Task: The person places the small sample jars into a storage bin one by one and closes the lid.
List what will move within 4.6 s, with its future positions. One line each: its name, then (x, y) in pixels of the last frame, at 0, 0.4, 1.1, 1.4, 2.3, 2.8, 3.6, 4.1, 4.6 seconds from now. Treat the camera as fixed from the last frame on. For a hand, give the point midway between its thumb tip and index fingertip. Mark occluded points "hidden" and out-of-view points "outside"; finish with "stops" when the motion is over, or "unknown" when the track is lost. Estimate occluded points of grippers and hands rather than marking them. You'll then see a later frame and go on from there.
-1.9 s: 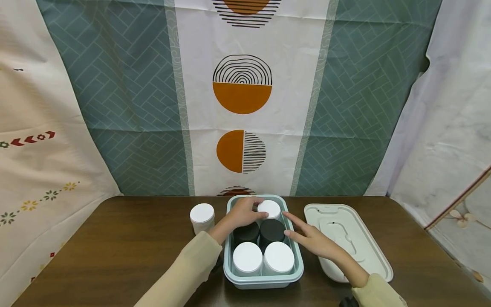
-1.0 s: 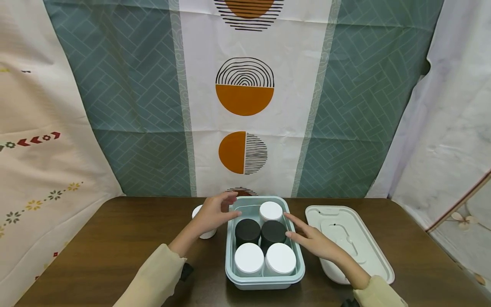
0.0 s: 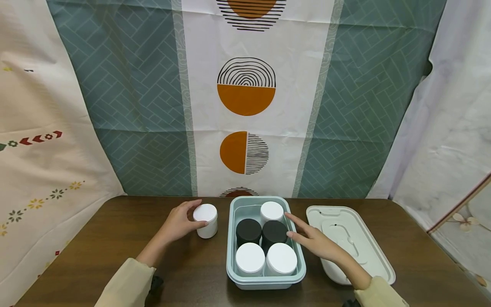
small white jar: (206, 220) (206, 219) (210, 203) (222, 195) (249, 199) (249, 205) (246, 210) stops
left hand: (202, 213) (203, 214) (206, 198) (217, 190) (247, 194) (247, 202) (244, 207) (243, 206) (269, 211)

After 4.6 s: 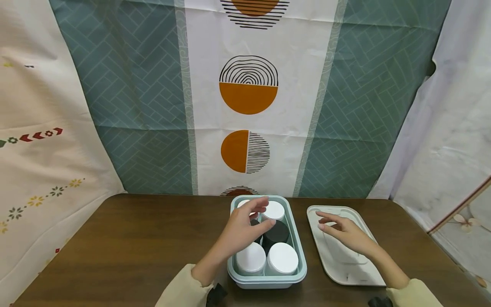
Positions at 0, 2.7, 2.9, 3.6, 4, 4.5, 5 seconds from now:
white plastic bin lid: (349, 241) (349, 228) (339, 225) (300, 216) (280, 214) (266, 190) (261, 194)
left hand: (270, 210) (331, 241) (313, 237) (264, 220) (242, 217) (228, 199) (216, 191)
right hand: (316, 221) (377, 228) (368, 225) (333, 215) (311, 211) (301, 201) (306, 196)

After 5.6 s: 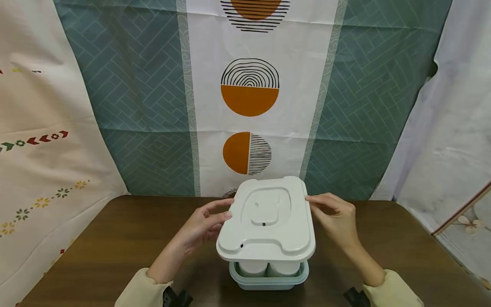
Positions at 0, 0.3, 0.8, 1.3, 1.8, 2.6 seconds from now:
white plastic bin lid: (266, 213) (266, 218) (264, 222) (264, 228) (267, 233) hidden
left hand: (230, 208) (231, 211) (232, 219) (235, 226) (239, 230) unknown
right hand: (305, 203) (302, 204) (292, 212) (289, 220) (290, 224) unknown

